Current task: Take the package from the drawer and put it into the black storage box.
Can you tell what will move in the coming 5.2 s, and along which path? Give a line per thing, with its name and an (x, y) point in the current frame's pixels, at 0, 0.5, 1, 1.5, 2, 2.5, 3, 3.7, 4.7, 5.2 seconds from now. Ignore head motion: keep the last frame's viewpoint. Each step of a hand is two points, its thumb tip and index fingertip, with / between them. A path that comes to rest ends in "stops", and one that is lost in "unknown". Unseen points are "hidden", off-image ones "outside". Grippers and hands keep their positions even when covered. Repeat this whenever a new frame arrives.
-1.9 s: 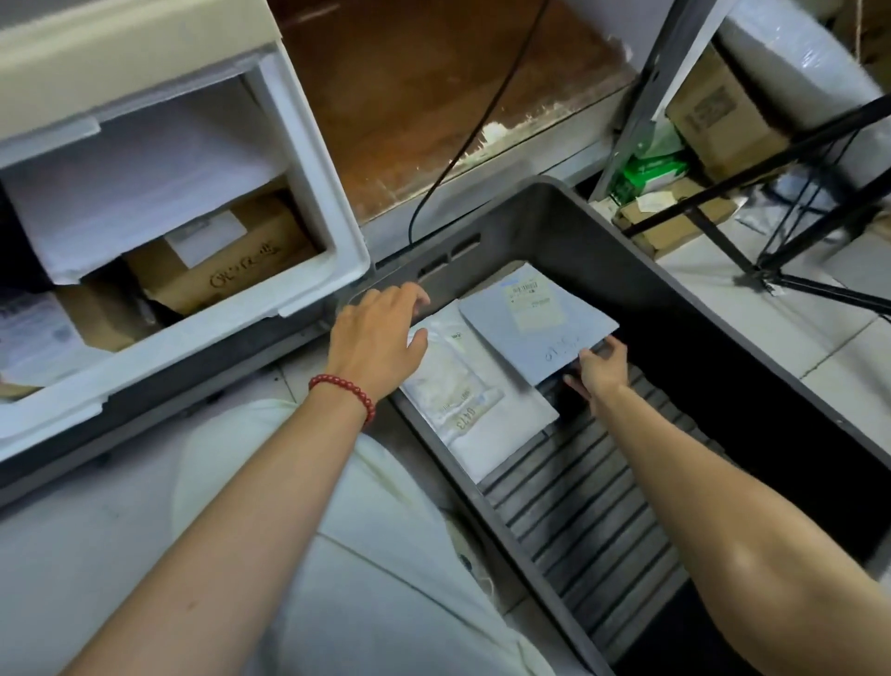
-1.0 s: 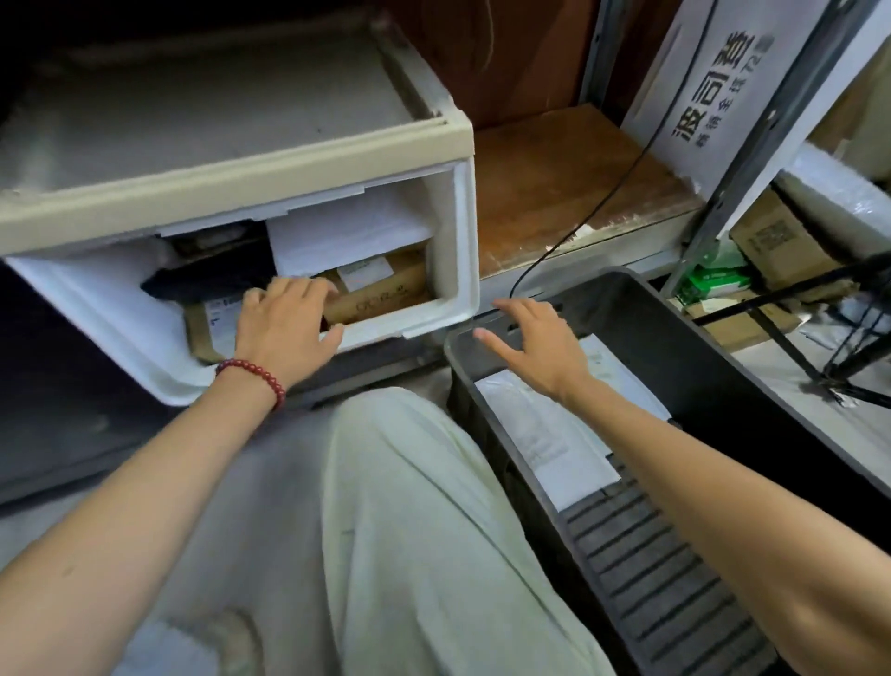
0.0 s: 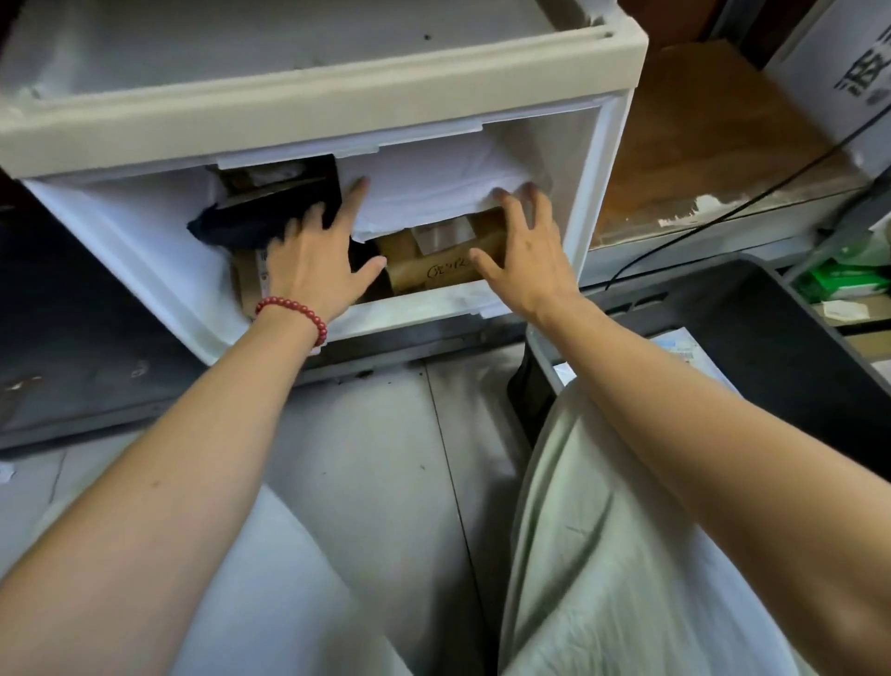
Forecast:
white bubble mailer: (434, 181) (430, 179) (422, 199) (412, 263) (360, 295) (369, 304) (356, 305) (435, 290) (867, 439) (882, 557)
left hand: (381, 254)/(358, 175) (410, 243)/(357, 161) (397, 273)/(331, 201) (403, 320)/(325, 273) (321, 332)/(257, 297) (294, 306)/(270, 307) (335, 373)/(236, 309) (452, 374)/(357, 280) (728, 468)/(710, 334) (711, 554)/(725, 449)
right hand: (471, 246)/(500, 188) (449, 247)/(481, 176) (460, 239)/(536, 190) (465, 246)/(498, 263) (462, 270)/(455, 299) (430, 280)/(458, 276) (419, 365)/(472, 270) (461, 366)/(493, 268) (754, 482)/(823, 457) (745, 592)/(887, 622)

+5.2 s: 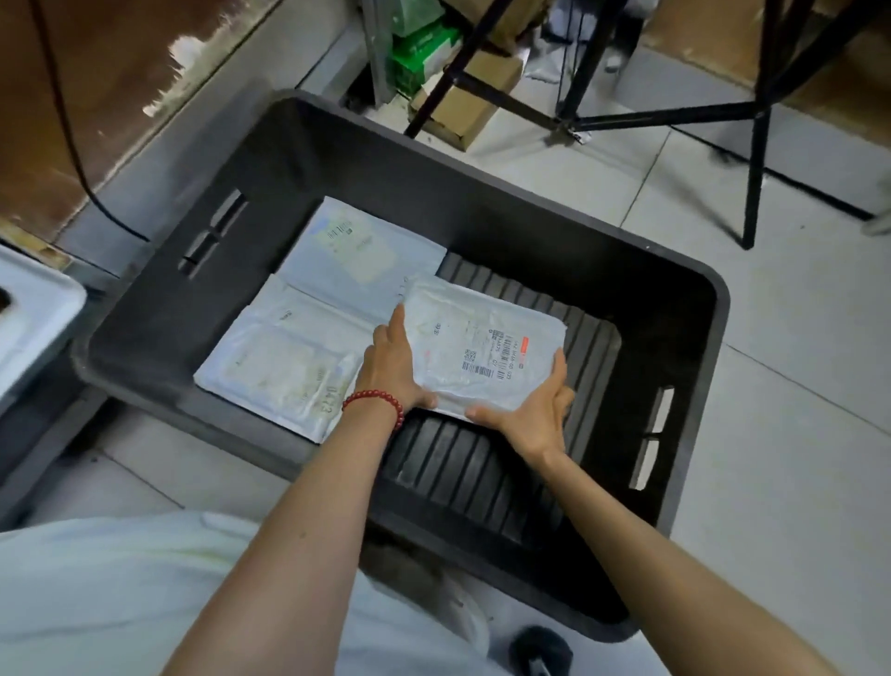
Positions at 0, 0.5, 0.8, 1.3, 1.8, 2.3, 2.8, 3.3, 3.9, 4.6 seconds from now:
white bubble mailer: (482, 347) (505, 313) (453, 329) stops
left hand: (435, 404)/(397, 306) (429, 351)/(420, 293) (395, 347)/(376, 285) (222, 347)/(157, 289) outside outside outside outside outside outside
right hand: (469, 413)/(558, 347) (490, 362)/(558, 325) (472, 352)/(530, 313) (290, 299)/(308, 229) outside outside outside outside outside outside

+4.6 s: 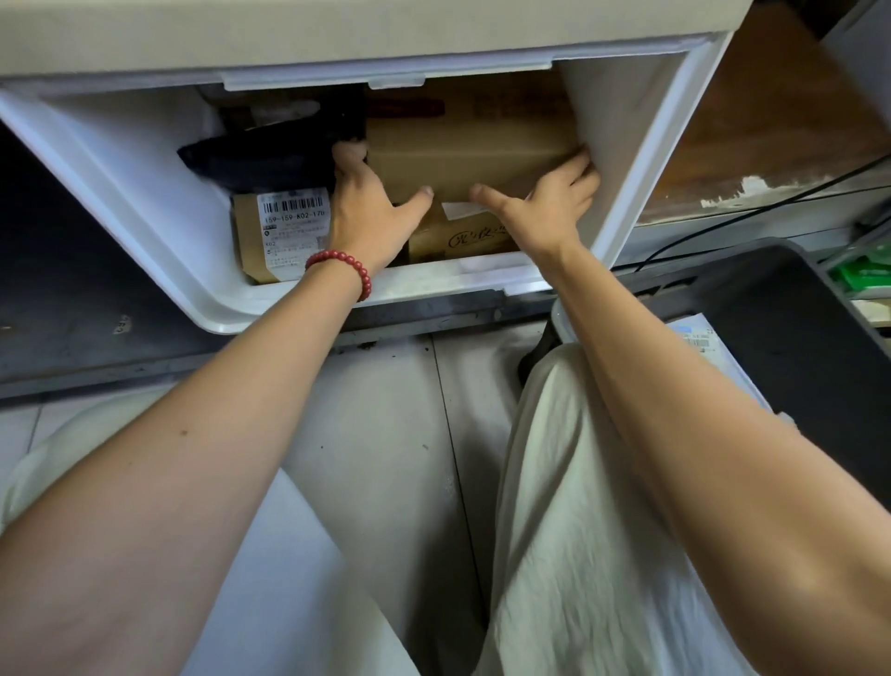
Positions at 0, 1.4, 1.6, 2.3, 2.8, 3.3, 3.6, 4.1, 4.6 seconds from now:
long cardboard box with red tape: (473, 146) (410, 288) (397, 281) (378, 274) (407, 300) (721, 274) outside (831, 597) (779, 671)
left hand: (425, 178)/(365, 144) (335, 314)/(268, 241) (328, 284)/(263, 256) (345, 302)/(268, 278) (375, 327)/(260, 253) (600, 262)/(551, 173) (833, 335)/(801, 228) (765, 532)/(762, 459) (731, 619)/(733, 550)
right hand: (473, 183)/(585, 152) (470, 276)/(514, 266) (510, 245)/(516, 275) (462, 305)/(526, 212) (469, 287)/(524, 233) (764, 261)/(828, 237) outside (886, 610)/outside (790, 651)/(804, 663)

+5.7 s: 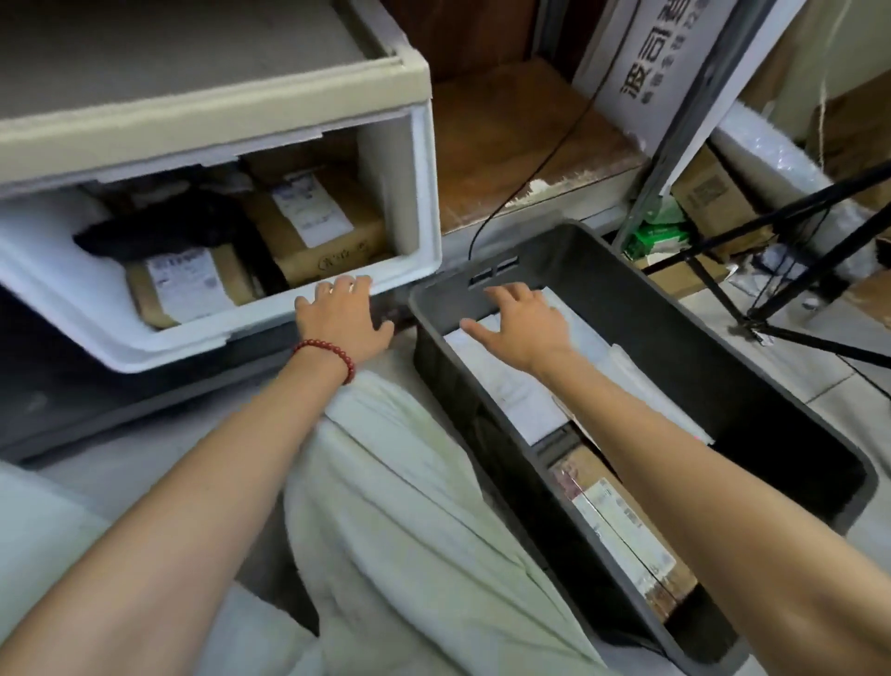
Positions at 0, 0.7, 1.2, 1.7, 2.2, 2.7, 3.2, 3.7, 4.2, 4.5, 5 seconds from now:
black plastic parcel with white label: (164, 226) (164, 226) (164, 226) (172, 228) (173, 222) (208, 240) (262, 296) (270, 318) (259, 347) (265, 348) (278, 351)
left hand: (393, 316)/(368, 275) (181, 340)/(136, 285) (191, 272)/(149, 210) (130, 263)/(114, 210) (197, 244)/(141, 209) (255, 289)/(149, 218) (288, 336)/(226, 311) (280, 328)/(222, 310) (262, 360)/(211, 329) (247, 339)/(218, 328) (190, 315)/(217, 330)
right hand: (463, 318)/(489, 286) (228, 292)/(251, 237) (233, 263)/(223, 196) (228, 236)/(193, 190) (233, 242)/(225, 229) (274, 287)/(270, 260) (292, 308)/(313, 293) (297, 324)/(326, 299) (284, 332)/(291, 305) (294, 322)/(313, 295) (334, 330)/(336, 343)

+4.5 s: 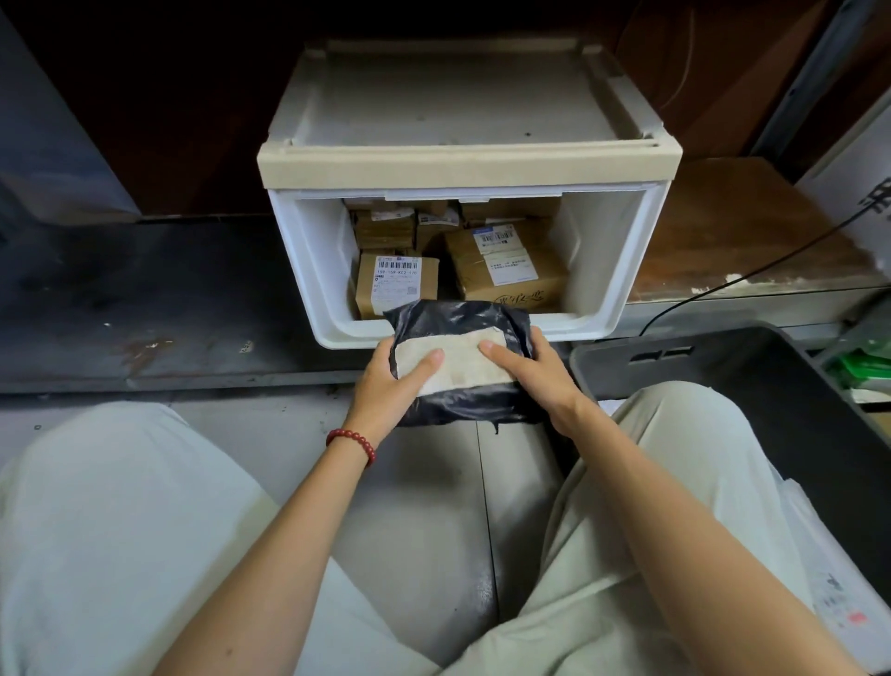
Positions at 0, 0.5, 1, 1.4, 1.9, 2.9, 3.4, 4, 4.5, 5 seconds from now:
black plastic parcel with white label: (459, 362) (472, 369) (469, 345) (648, 287) (836, 395) outside outside stops
left hand: (445, 350)/(417, 333) (412, 317)/(417, 335) (462, 361)/(424, 315) (616, 315)/(595, 243) (789, 384)/(782, 344) (860, 623)/(890, 588) (687, 423)/(694, 385) (452, 323)/(437, 297) (403, 328)/(389, 290) (393, 322)/(373, 272)
right hand: (483, 347)/(498, 328) (507, 364)/(509, 377) (487, 353)/(519, 323) (643, 301)/(687, 258) (810, 418)/(886, 404) (886, 661)/outside (767, 468)/(810, 448) (519, 303)/(548, 290) (429, 323)/(445, 289) (426, 320)/(451, 283)

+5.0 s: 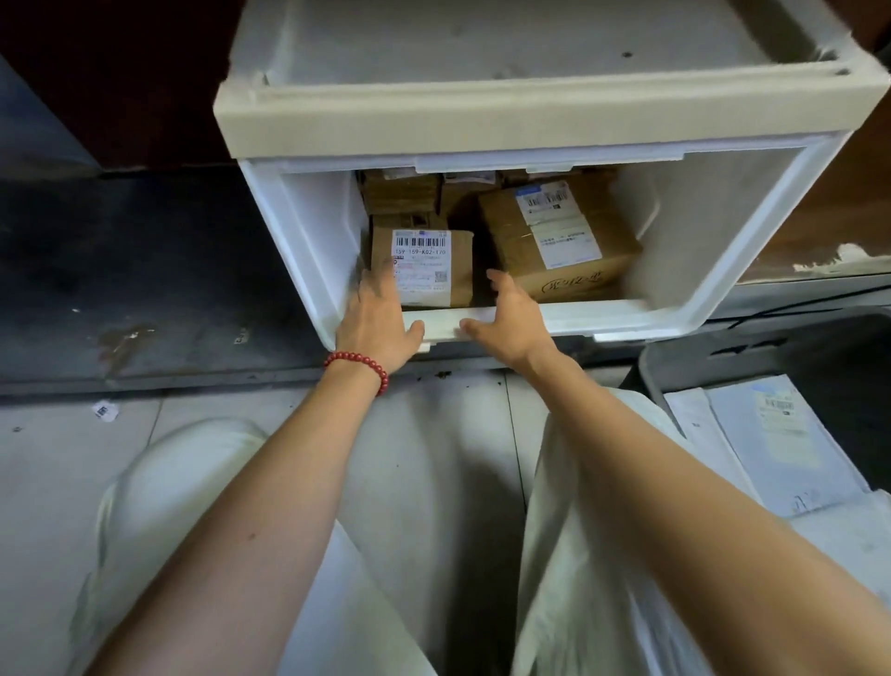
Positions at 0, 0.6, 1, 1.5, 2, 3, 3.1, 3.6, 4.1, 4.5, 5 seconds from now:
small cardboard box with white label: (422, 266) (442, 254) (452, 269) (405, 275) (444, 285) (800, 367) (861, 399) (867, 547) (750, 587) (759, 587) (759, 587)
left hand: (419, 321)/(391, 255) (439, 290)/(379, 233) (441, 308)/(408, 225) (415, 333)/(329, 273) (440, 355)/(371, 260) (789, 350)/(756, 293) (854, 378)/(819, 316) (874, 543)/(861, 474) (813, 500)/(803, 462) (771, 450)/(756, 412) (552, 341)/(534, 303)
right hand: (462, 320)/(491, 267) (447, 300)/(496, 266) (473, 303)/(477, 305) (473, 326)/(486, 287) (530, 280)/(512, 261) (870, 376)/(850, 364) outside outside (792, 568)/(779, 548) (817, 500)/(828, 468) (648, 331)/(659, 281)

